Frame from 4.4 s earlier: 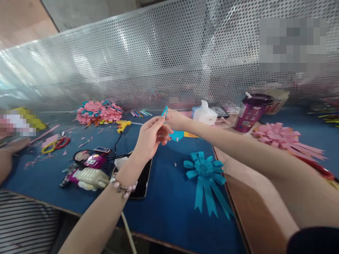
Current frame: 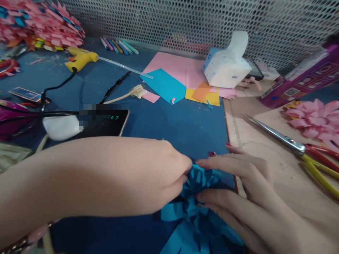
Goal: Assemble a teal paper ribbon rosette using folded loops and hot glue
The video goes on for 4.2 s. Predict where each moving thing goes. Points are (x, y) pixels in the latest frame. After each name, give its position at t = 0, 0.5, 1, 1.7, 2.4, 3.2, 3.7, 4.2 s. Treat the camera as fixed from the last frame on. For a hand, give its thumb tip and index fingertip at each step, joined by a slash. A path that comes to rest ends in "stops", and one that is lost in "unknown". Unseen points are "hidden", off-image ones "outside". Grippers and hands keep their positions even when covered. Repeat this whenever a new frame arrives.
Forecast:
folded teal paper loop: hidden hidden hidden (185, 190) (189, 191) (187, 190) (185, 189) (188, 183)

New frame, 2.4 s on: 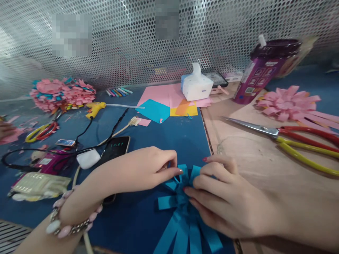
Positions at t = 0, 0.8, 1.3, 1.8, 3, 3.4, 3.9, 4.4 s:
left hand: (182, 170)/(173, 175) (174, 173)/(167, 176) (174, 173)/(166, 176) (178, 172)/(172, 173) (178, 175)/(176, 173) (175, 174)/(178, 175) (176, 176)/(179, 178) (180, 170)/(180, 171)

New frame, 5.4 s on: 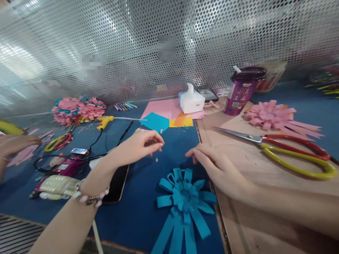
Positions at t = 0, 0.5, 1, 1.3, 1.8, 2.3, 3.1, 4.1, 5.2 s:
thin folded teal paper strip: hidden hidden hidden hidden (165, 139) (168, 143) (168, 148) (169, 148) hidden
left hand: (163, 147)/(163, 147) (156, 138)/(156, 141) (164, 136)/(165, 138) (176, 151)/(174, 150) (173, 143)/(170, 154) (173, 148)/(175, 154) (170, 142)/(168, 147) (170, 144)/(169, 148) (101, 114)/(101, 113)
right hand: (195, 151)/(187, 159) (184, 123)/(183, 123) (179, 123)/(178, 124) (170, 135)/(168, 137) (172, 137)/(165, 136) (168, 139)/(172, 146) (170, 143)/(172, 146) (172, 143)/(172, 145) (175, 142)/(170, 147)

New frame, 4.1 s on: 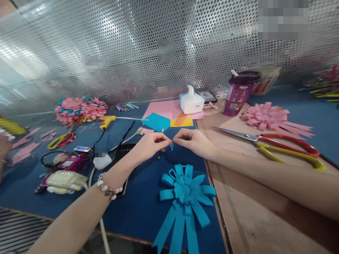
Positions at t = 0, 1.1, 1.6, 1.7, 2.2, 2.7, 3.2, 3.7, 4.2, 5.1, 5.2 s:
teal paper ribbon rosette: (186, 192) (186, 192) (186, 192) (186, 192) (186, 192) (184, 191) (195, 183) (191, 202) (194, 204) (193, 210) (193, 211)
thin folded teal paper strip: (172, 145) hidden hidden hidden hidden (156, 117) (162, 121) (168, 126) stops
yellow hot glue gun: (107, 121) (107, 120) (124, 113) (132, 110) (175, 93) (162, 105) (163, 111) (167, 119) (166, 123) (161, 125) (159, 125)
left hand: (172, 141)/(171, 146) (105, 113)/(105, 113) unknown
right hand: (174, 141)/(174, 143) (176, 140)/(171, 145) (176, 141)/(171, 145) (177, 138)/(171, 141) (182, 117)/(172, 122) (182, 193)/(166, 161) (193, 180)/(184, 154) (199, 184)/(190, 175) (195, 187)/(190, 192) unknown

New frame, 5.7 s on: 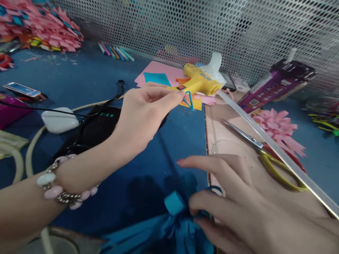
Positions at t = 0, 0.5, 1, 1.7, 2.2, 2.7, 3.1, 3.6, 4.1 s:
teal paper ribbon rosette: (190, 229) (177, 224) (175, 223) (175, 214) stops
thin folded teal paper strip: (189, 99) (183, 98) (183, 95) (179, 69) (156, 48) stops
yellow hot glue gun: (200, 81) (195, 78) (214, 65) hidden hidden hidden hidden hidden hidden
left hand: (183, 92)/(179, 100) (179, 92)/(178, 101) (179, 90)/(177, 99) (175, 69)/(178, 71) (146, 39)/(150, 43) (150, 42)/(153, 50) stops
right hand: (199, 205)/(196, 211) (177, 214)/(178, 211) (182, 214)/(169, 204) (231, 67)/(222, 65) (207, 100)/(195, 122) (200, 101)/(192, 126) (202, 101)/(194, 128) (203, 104)/(196, 131) (203, 104)/(198, 131)

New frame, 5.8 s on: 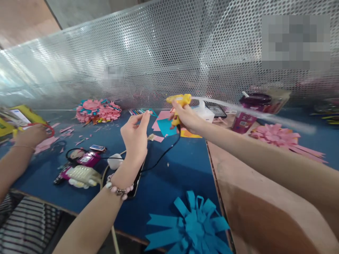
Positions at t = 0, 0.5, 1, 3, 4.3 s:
teal paper ribbon rosette: (192, 225) (192, 225) (192, 225) (197, 198) (196, 193)
thin folded teal paper strip: (153, 114) (148, 108) (146, 107) hidden hidden
yellow hot glue gun: (179, 103) (115, 121) (113, 131) stops
left hand: (148, 112)/(149, 113) (139, 107)/(143, 108) (140, 107)/(143, 108) (177, 177)/(191, 170) (187, 180)/(192, 182)
right hand: (171, 100)/(171, 109) (136, 105)/(137, 119) (149, 115)/(145, 126) (206, 191)/(202, 192) (204, 185)/(198, 191)

